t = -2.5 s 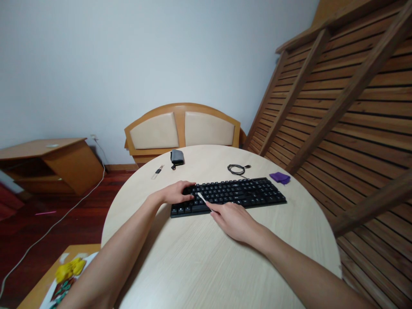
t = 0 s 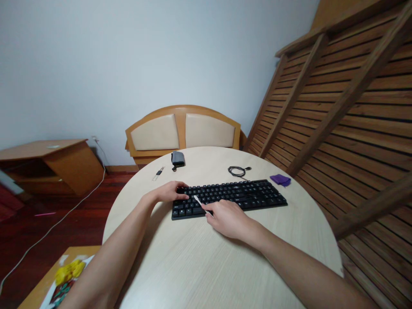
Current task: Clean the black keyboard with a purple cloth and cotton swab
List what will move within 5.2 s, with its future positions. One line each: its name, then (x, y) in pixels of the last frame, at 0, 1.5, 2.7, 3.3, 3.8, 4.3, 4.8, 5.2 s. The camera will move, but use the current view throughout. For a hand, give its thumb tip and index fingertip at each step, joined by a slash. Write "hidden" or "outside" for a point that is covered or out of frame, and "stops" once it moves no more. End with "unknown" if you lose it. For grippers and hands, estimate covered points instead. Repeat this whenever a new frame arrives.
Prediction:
white cleaning swab: (203, 207) (200, 210) (191, 195) (191, 195) (197, 205) (198, 208) (185, 192) (187, 199)
left hand: (189, 197)/(189, 189) (187, 197)/(190, 189) (183, 197)/(187, 188) (183, 198)/(185, 190) (183, 198)/(185, 190) (181, 198)/(185, 190) stops
right hand: (208, 214)/(202, 207) (205, 221)/(200, 212) (193, 202)/(193, 201) (193, 201)/(193, 201) (202, 212)/(197, 208) (202, 213)/(199, 211) (188, 200)/(187, 199) (191, 206)/(189, 205)

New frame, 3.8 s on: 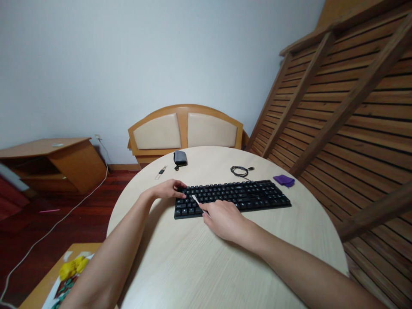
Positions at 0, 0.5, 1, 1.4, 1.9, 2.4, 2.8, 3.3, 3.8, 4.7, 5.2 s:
white cleaning swab: (200, 204) (201, 208) (188, 191) (190, 198) (196, 208) (200, 216) (199, 219) (192, 214) (189, 206) (183, 193) (182, 194)
left hand: (186, 197)/(188, 190) (184, 198)/(187, 189) (181, 198)/(186, 190) (181, 199)/(186, 189) (181, 199)/(185, 189) (181, 199)/(185, 189) (181, 198)/(185, 189) (180, 197)/(185, 190) (180, 194)/(186, 191) (179, 188)/(180, 188) (181, 185)/(180, 186)
right hand: (205, 212)/(200, 208) (205, 213)/(202, 211) (191, 199)/(190, 198) (194, 206)/(192, 205) (201, 214)/(197, 213) (209, 229)/(205, 223) (210, 237)/(202, 221) (200, 229)/(194, 218) (197, 218)/(191, 210) (188, 201)/(186, 197) (187, 202)/(185, 202)

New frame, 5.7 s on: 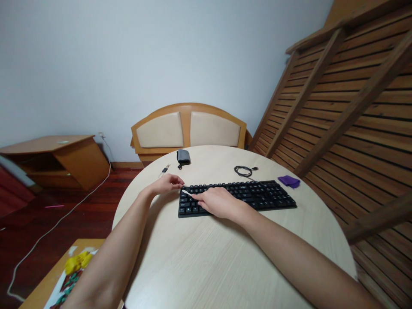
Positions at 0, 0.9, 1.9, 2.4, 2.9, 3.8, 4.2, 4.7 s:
white cleaning swab: (191, 195) (195, 213) (288, 176) (287, 178) (282, 172) (279, 172) stops
black keyboard: (238, 196) (238, 196) (238, 197) (238, 197) (238, 196) (238, 196) (237, 198) (240, 210)
left hand: (185, 187)/(183, 187) (185, 189)/(184, 189) (200, 190)/(201, 187) (200, 190)/(201, 187) (200, 190)/(201, 186) (200, 188)/(202, 185) (202, 188)/(203, 185) (199, 178)/(198, 177)
right hand: (200, 202)/(193, 197) (209, 223)/(198, 216) (284, 179)/(286, 181) (284, 182)/(285, 182) (280, 176)/(282, 175) unknown

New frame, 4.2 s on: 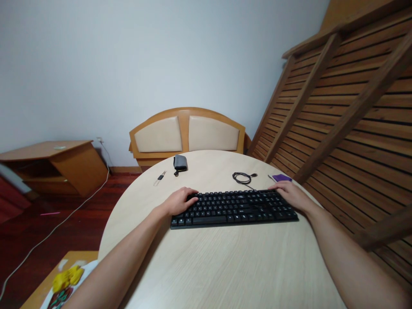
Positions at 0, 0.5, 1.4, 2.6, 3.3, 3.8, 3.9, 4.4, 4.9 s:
black keyboard: (234, 208) (238, 221) (237, 222) (237, 222) (237, 222) (238, 221) (238, 221) (241, 220) (245, 219)
coiled black cable: (243, 178) (247, 183) (247, 182) (257, 185) (256, 186) (261, 188) stops
gray pouch with strap: (181, 162) (181, 162) (174, 161) (171, 164) stops
black wire keycap puller: (160, 178) (160, 178) hidden (162, 173) (197, 195) (191, 188) (189, 187) (185, 186) (184, 185)
left hand: (198, 198)/(199, 194) (195, 187)/(194, 185) (175, 171)/(176, 171) (156, 174)/(155, 178) (202, 196)/(198, 199) (197, 188)/(195, 192) (196, 186)/(193, 189) (191, 182)/(186, 182) (188, 182)/(182, 182)
right hand: (277, 188)/(270, 190) (255, 195)/(252, 190) (244, 201)/(243, 194) (263, 191)/(258, 189) (257, 193)/(257, 192) (239, 207)/(234, 197) (236, 214)/(230, 199) (237, 213)/(234, 201) (216, 201)/(213, 196)

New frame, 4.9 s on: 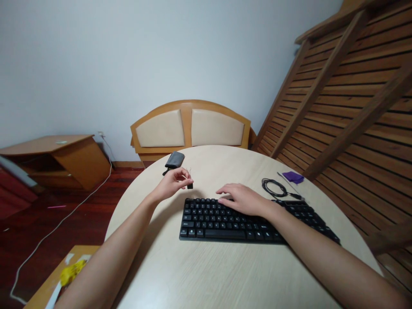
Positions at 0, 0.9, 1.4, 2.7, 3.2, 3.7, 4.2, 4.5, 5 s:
black wire keycap puller: (190, 185) (182, 180) (182, 183) (184, 184) (185, 186) (185, 187) (185, 186) (185, 185) (184, 183)
left hand: (194, 181)/(187, 181) (187, 186)/(185, 188) (186, 188)/(184, 189) (188, 190)/(185, 192) (188, 192)/(186, 194) (188, 194)/(187, 195) (189, 192)/(187, 195) (189, 190)/(185, 196) (189, 187)/(186, 195)
right hand: (223, 201)/(219, 196) (188, 191)/(185, 192) (190, 191)/(188, 194) (191, 193)/(189, 197) (191, 194)/(189, 197) (192, 195)/(188, 197) (192, 195)/(188, 198) (189, 201)/(187, 200) (186, 200)/(186, 201)

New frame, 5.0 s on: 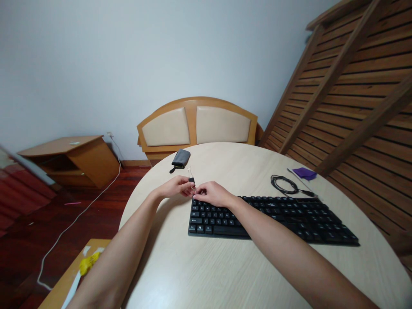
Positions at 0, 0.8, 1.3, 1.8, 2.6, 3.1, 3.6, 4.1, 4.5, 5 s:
small black keycap: (194, 197) (195, 189) (197, 188) (196, 185) (196, 188) (198, 184) (205, 172) (202, 165) (203, 167) (198, 164)
left hand: (196, 184)/(193, 192) (196, 178)/(193, 186) (197, 181)/(195, 185) (197, 178)/(193, 184) stops
right hand: (194, 197)/(194, 198) (195, 193)/(194, 191) (197, 192)/(198, 184) (196, 188)/(194, 185) (197, 192)/(193, 188) (198, 188)/(196, 184) (206, 175)/(203, 174) (203, 166)/(201, 165) (203, 168)/(204, 166) (196, 163)/(199, 162)

